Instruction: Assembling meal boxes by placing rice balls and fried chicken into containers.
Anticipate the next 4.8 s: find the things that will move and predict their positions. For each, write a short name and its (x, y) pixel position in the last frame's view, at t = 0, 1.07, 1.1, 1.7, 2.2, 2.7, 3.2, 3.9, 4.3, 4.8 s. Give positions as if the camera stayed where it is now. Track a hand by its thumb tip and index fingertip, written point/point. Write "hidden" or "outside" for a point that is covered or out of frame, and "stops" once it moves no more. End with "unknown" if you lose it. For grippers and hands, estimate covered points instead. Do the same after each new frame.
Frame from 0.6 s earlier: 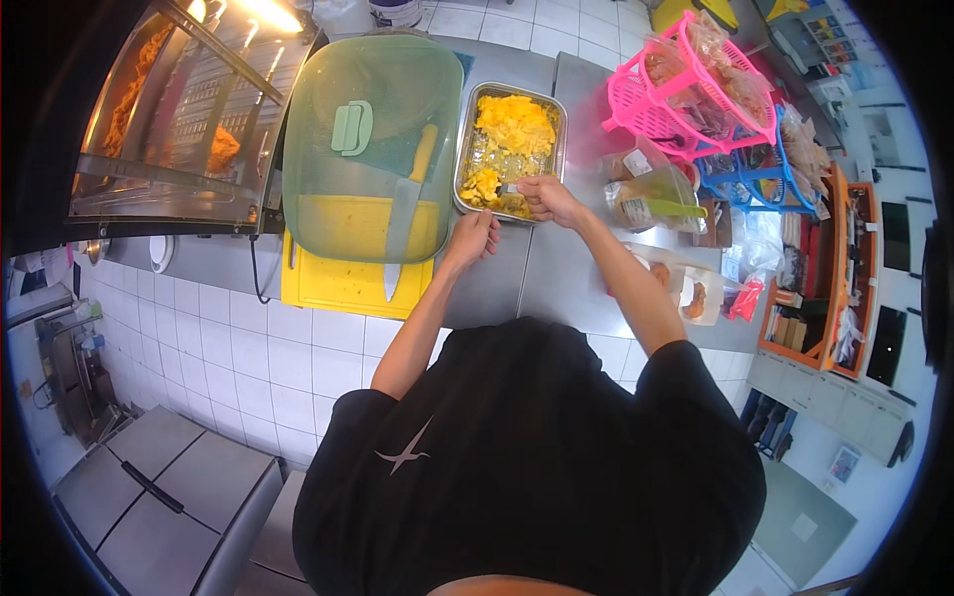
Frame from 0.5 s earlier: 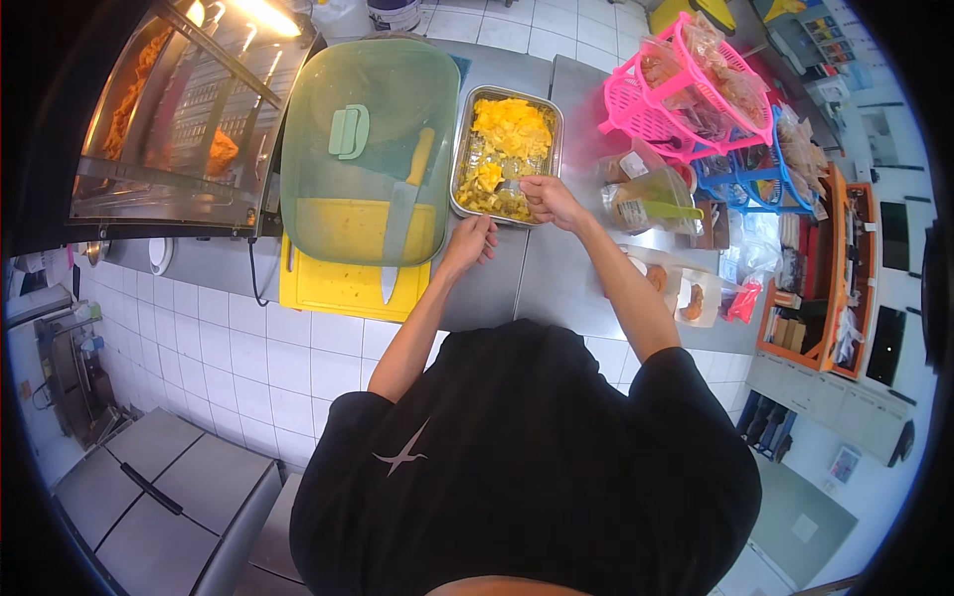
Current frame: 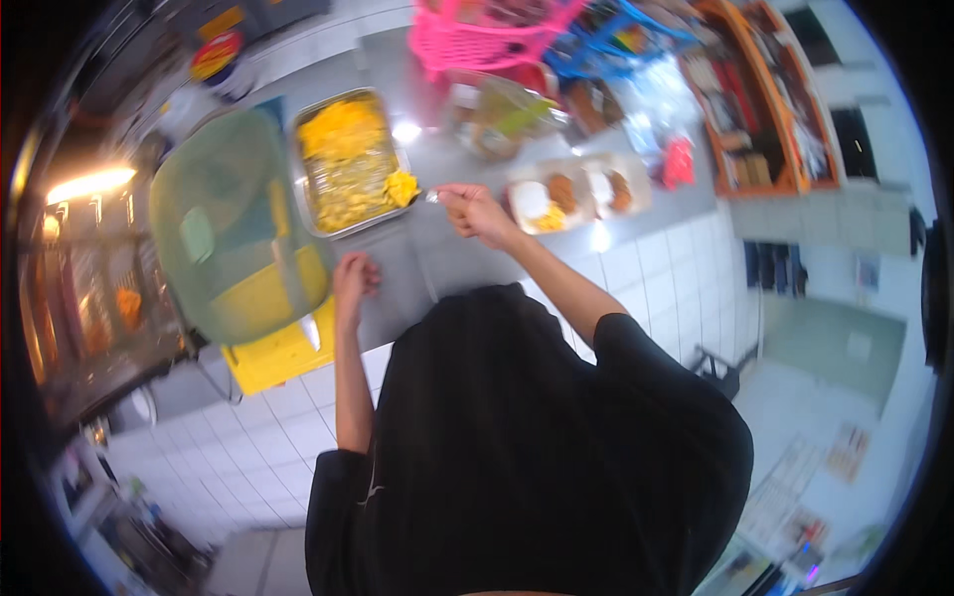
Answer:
metal serving spoon: (423, 194) (622, 212) (619, 213) (639, 212) (380, 170) (341, 192) (356, 210) (342, 196) (550, 215) (620, 216)
left hand: (363, 256)/(369, 258) (421, 249)/(425, 252) (423, 248)/(426, 251) (415, 261)/(419, 263) (343, 224)/(362, 230) (354, 225)/(372, 233) (358, 230)/(374, 236) (358, 238)/(369, 249) (205, 221)/(179, 220) (187, 219)/(165, 215)
right hand: (445, 196)/(434, 197) (629, 236)/(626, 219) (629, 235)/(626, 218) (650, 224)/(645, 215) (394, 182)/(395, 182) (359, 197)/(351, 192) (372, 216)/(363, 210) (352, 184)/(356, 186) (572, 224)/(561, 224) (628, 238)/(623, 223)

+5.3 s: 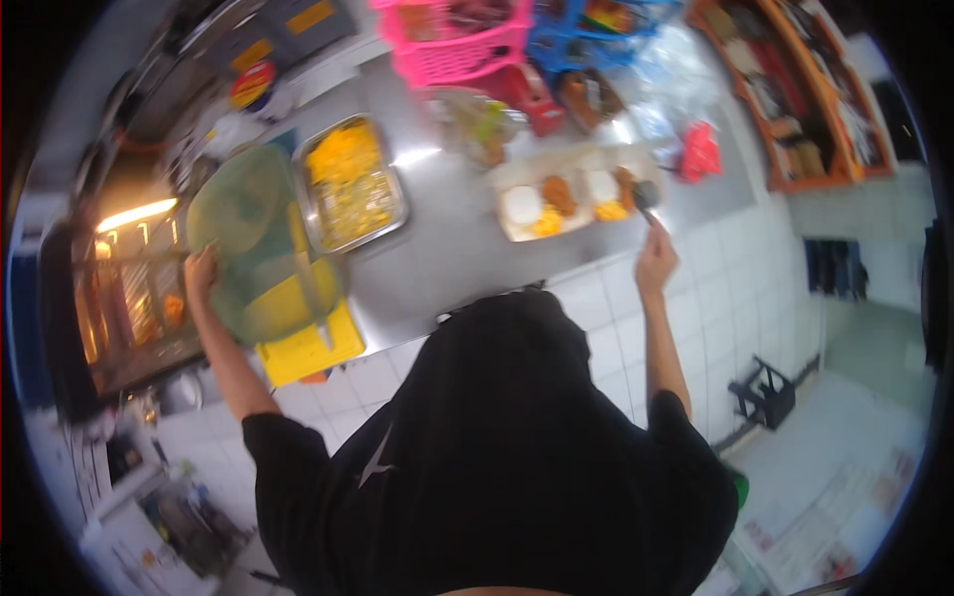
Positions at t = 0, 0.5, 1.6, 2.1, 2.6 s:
metal serving spoon: (648, 209) (363, 207) hidden hidden hidden
translucent green food cover: (261, 243) (223, 224) (372, 197) stops
left hand: (213, 243)/(215, 256) (187, 244)/(177, 255) (332, 183)/(312, 180) (176, 341)/(181, 340) (93, 440)/(89, 439)
right hand: (649, 230)/(647, 216) (386, 218)/(391, 199) (675, 184)/(672, 178) (671, 181)/(669, 178) (705, 186)/(710, 176)

